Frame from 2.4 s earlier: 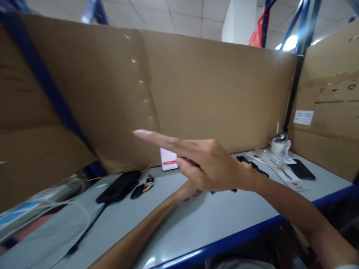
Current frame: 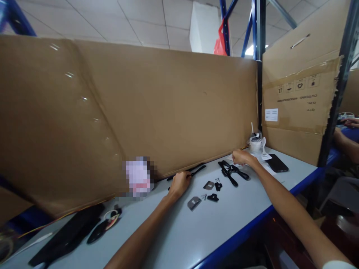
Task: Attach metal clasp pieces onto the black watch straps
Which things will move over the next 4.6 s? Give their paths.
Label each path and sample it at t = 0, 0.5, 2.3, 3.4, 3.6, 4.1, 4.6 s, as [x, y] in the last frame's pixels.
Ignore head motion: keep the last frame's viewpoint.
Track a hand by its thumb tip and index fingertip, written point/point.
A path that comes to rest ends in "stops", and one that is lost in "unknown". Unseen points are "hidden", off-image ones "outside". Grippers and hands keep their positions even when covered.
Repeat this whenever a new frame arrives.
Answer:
black watch strap: [227, 173] [229, 174] [190, 174] [193, 185] [194, 186] [192, 186] [190, 187]
left hand: [189, 177]/[192, 178] [205, 204]/[202, 189] unknown
right hand: [236, 163]/[236, 165] [227, 170]/[226, 170] [197, 178]/[197, 175] [197, 189]/[201, 192] [197, 189]/[202, 193] [198, 189]/[195, 185] [203, 183]/[197, 186]

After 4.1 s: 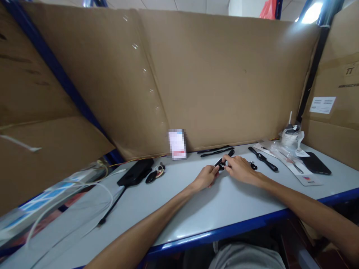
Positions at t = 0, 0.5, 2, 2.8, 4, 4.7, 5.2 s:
right hand: [225, 167]/[222, 164] [230, 163]/[224, 164] [229, 164]/[221, 165] [224, 167]/[221, 167] stops

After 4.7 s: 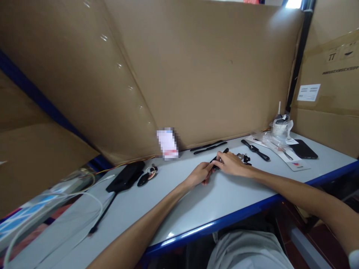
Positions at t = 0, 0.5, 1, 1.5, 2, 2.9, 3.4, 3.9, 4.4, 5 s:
black watch strap: [215, 161] [215, 162] [216, 162] [217, 159] [210, 152] [211, 159] [215, 158] [206, 149] stops
square metal clasp plate: hidden hidden hidden [220, 169] [220, 169] [220, 169] [220, 169] [220, 169] [220, 174] [229, 166]
small black clasp piece: hidden hidden [219, 168] [227, 173] [227, 173] [227, 173] [227, 173] [227, 173] [228, 172] [235, 170]
left hand: [216, 162]/[214, 171] [215, 162]/[213, 171] [216, 162]/[213, 171] [215, 160]/[212, 170] [219, 162]/[218, 165] [204, 161]/[205, 161] [206, 163]/[210, 161] [212, 165]/[215, 159] [225, 178]/[227, 168] [232, 183]/[235, 174]
right hand: [215, 162]/[217, 162] [217, 166]/[215, 163] [221, 166]/[218, 166] [225, 168]/[227, 168] [210, 158]/[215, 167] [230, 145]/[234, 151] [243, 146]/[241, 148] [251, 142]/[249, 141] [249, 150]/[253, 146] [250, 151]/[254, 149]

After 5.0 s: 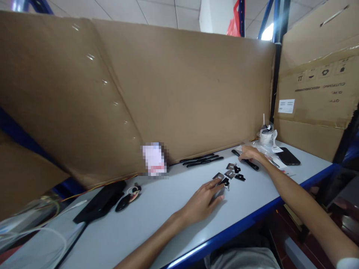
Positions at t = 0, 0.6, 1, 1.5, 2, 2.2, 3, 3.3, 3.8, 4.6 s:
black watch strap: [245, 159] [231, 155] [206, 171] [201, 168] [200, 168] [202, 167] [202, 171] stops
square metal clasp plate: [219, 178] [227, 170] hidden hidden hidden hidden hidden hidden hidden hidden
small black clasp piece: [225, 182] [232, 173] hidden hidden hidden hidden hidden hidden hidden hidden
left hand: [222, 197]/[226, 186] [222, 177]/[225, 166] [205, 179]/[204, 175] [202, 172]/[201, 183] [203, 174]/[203, 179] [202, 175]/[204, 180] [205, 172]/[203, 184] [204, 172]/[202, 183] [203, 175]/[202, 184] [203, 175]/[203, 184]
right hand: [240, 160]/[243, 158] [229, 156]/[233, 155] [213, 172]/[209, 169] [211, 168]/[205, 161] [203, 171]/[206, 178] [204, 171]/[206, 177] [208, 173]/[205, 172] [212, 170]/[207, 172] [211, 171]/[203, 174] [214, 168]/[206, 171]

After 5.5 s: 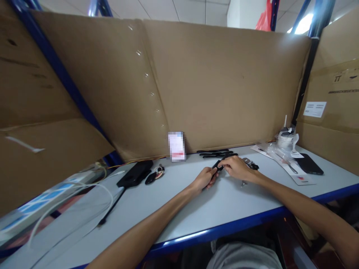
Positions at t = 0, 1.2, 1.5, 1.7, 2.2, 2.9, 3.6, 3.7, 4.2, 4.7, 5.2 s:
square metal clasp plate: hidden hidden hidden hidden hidden hidden hidden hidden [234, 156] [243, 164] [239, 176]
right hand: [227, 166]/[216, 167] [223, 168]/[220, 165] [220, 164]/[220, 165] [224, 167]/[218, 163] [225, 166]/[220, 168] [228, 161]/[224, 161] [219, 165]/[224, 171] [220, 165]/[225, 171] [236, 156]/[241, 159] [244, 164]/[250, 165] [242, 177]/[248, 176]

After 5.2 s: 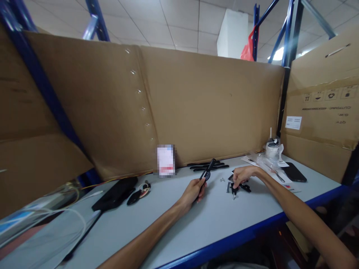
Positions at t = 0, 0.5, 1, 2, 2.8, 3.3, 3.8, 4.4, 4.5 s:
black watch strap: [206, 175] [206, 175] [207, 175] [207, 175] [208, 176] [211, 173] [213, 172] [213, 172] [215, 168]
right hand: [233, 189]/[240, 187] [233, 189]/[240, 188] [229, 173]/[232, 175] [223, 165]/[220, 164] [218, 174]/[216, 172] [223, 171]/[222, 172] [221, 171]/[220, 168] [222, 167]/[222, 165] [227, 162]/[227, 161]

